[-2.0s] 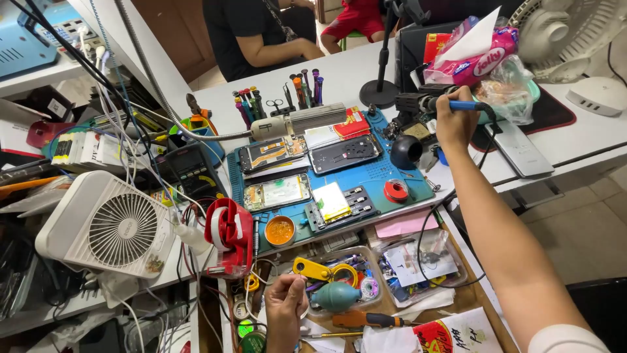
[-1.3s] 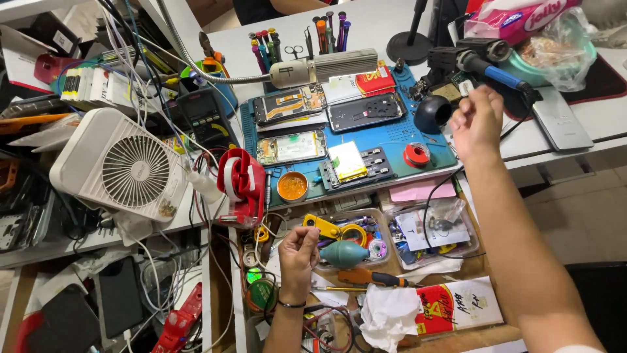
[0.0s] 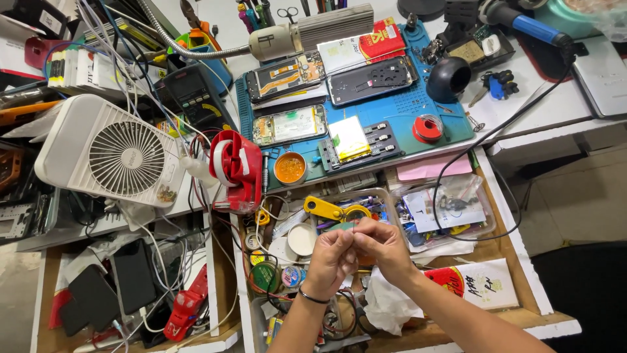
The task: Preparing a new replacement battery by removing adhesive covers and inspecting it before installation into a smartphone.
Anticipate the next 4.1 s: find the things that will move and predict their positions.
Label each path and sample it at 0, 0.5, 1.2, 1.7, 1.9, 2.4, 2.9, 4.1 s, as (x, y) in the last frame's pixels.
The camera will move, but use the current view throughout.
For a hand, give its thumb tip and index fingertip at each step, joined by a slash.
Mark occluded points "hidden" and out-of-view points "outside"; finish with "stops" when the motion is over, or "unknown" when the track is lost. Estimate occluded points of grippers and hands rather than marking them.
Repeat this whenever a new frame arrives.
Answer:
red solder wire spool: (427, 128) (427, 128) (427, 128) (427, 128) (427, 128) (427, 125) (426, 121) (392, 236)
left hand: (347, 233)/(349, 249) (347, 231)/(354, 245) (367, 244)/(370, 250) (364, 245)/(365, 252) (343, 237)/(348, 241) (321, 230)/(328, 232) (321, 229)/(326, 233) (402, 209)/(408, 208)
right hand: (358, 237)/(352, 234) (358, 232)/(358, 233) (384, 210)/(386, 217) (391, 207)/(393, 214) (416, 197)/(388, 180) (408, 130)/(417, 121) (420, 126)/(421, 108) (393, 206)/(378, 216)

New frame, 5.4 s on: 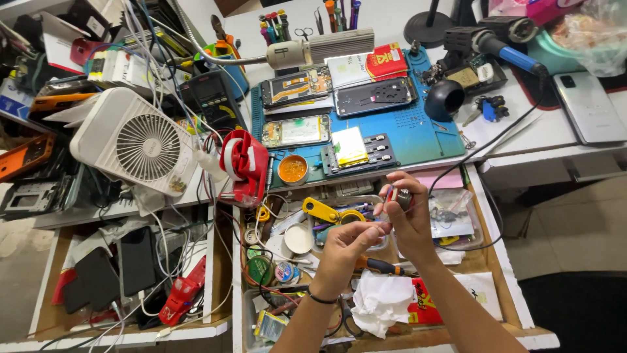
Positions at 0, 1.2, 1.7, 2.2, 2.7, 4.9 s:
red solder wire spool: (397, 198) (386, 204) (373, 204) (367, 208) (385, 199) hidden
left hand: (378, 231)/(387, 230) (376, 226)/(382, 224) (364, 226)/(367, 223) (364, 229)/(367, 227) (359, 230)/(361, 238) (349, 252)/(353, 242)
right hand: (391, 205)/(394, 189) (400, 196)/(388, 189) (382, 203)/(375, 191) (378, 202)/(365, 195) (402, 192)/(384, 186) (363, 250)/(344, 255)

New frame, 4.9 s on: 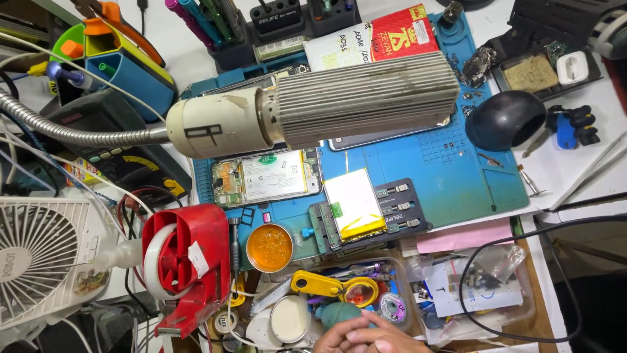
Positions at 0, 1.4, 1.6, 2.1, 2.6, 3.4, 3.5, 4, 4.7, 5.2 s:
red solder wire spool: hidden outside outside outside outside (192, 168) (163, 122) hidden hidden (176, 187)
left hand: (364, 348)/(365, 319) outside outside outside outside (182, 116)/(169, 137) (166, 97)/(168, 99) (173, 54)/(176, 52) (176, 51)/(176, 46) (185, 171)/(164, 125)
right hand: (382, 342)/(355, 339) outside/(374, 345) outside/(368, 343) outside/(369, 332) outside/(397, 323) outside/(382, 305) outside/(375, 301) (421, 330)/(366, 276) outside/(385, 288) (429, 345)/(414, 307)

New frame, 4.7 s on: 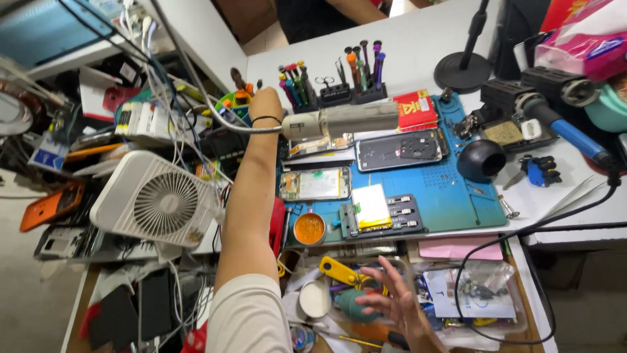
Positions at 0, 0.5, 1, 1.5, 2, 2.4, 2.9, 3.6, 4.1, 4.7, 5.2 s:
teal rubber air blower: (357, 305) (357, 305) (370, 313) (366, 318) (363, 291) (273, 150) (269, 111) stops
left hand: (273, 106)/(273, 104) (270, 158)/(265, 135) (365, 338)/(378, 298) (370, 344)/(371, 294) (347, 302)/(341, 267) (272, 156)/(267, 134) (267, 104)/(262, 106) (271, 91)/(252, 84) (371, 292)/(367, 241) (347, 277)/(336, 237) (374, 200)/(385, 187)
right hand: (410, 289)/(383, 258) (405, 284)/(397, 259) (436, 273)/(409, 287) (368, 328)/(364, 287) (415, 317)/(387, 261) (403, 307)/(375, 269) (402, 290)/(378, 267) (405, 286)/(380, 266) (404, 300)/(373, 277) (442, 282)/(384, 286) (397, 295)/(380, 265)

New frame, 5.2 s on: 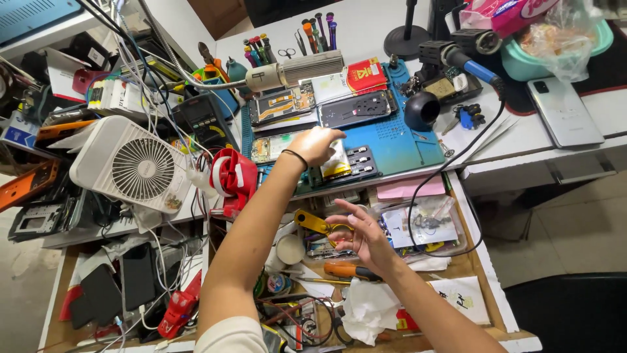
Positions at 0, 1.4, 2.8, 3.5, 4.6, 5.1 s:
phone battery with yellow tape: (335, 161) (332, 161) (344, 224) (344, 232) stops
left hand: (334, 152)/(343, 141) (320, 159)/(316, 148) (335, 240)/(329, 242) (334, 247)/(327, 248) stops
right hand: (352, 218)/(339, 200) (332, 245)/(318, 247) (362, 219)/(345, 221) (365, 227)/(345, 230) stops

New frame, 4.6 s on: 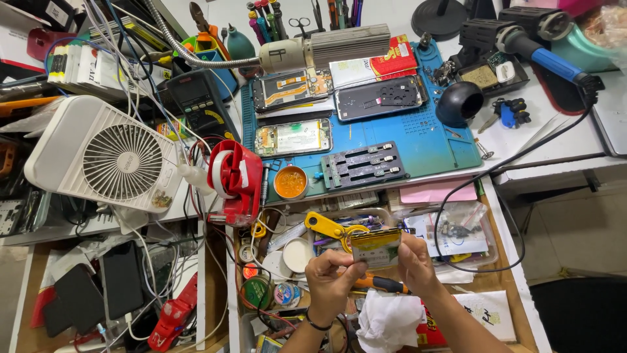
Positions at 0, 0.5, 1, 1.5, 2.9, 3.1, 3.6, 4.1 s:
phone battery with yellow tape: (376, 249) (374, 247) (374, 249) (371, 241) (381, 240) (380, 240) (378, 236) (368, 242)
left hand: (362, 264)/(355, 264) (363, 264)/(353, 264) (361, 267)/(349, 268) (357, 259)/(344, 266) (360, 252)/(358, 255) (360, 253)/(358, 255) (356, 246)/(352, 239) (359, 242)/(360, 236)
right hand: (404, 247)/(377, 244) (401, 243)/(375, 242) (401, 246)/(374, 246) (393, 241)/(375, 247) (390, 233)/(374, 234) (384, 239)/(369, 236) (369, 245)/(365, 234) (361, 253)/(361, 244)

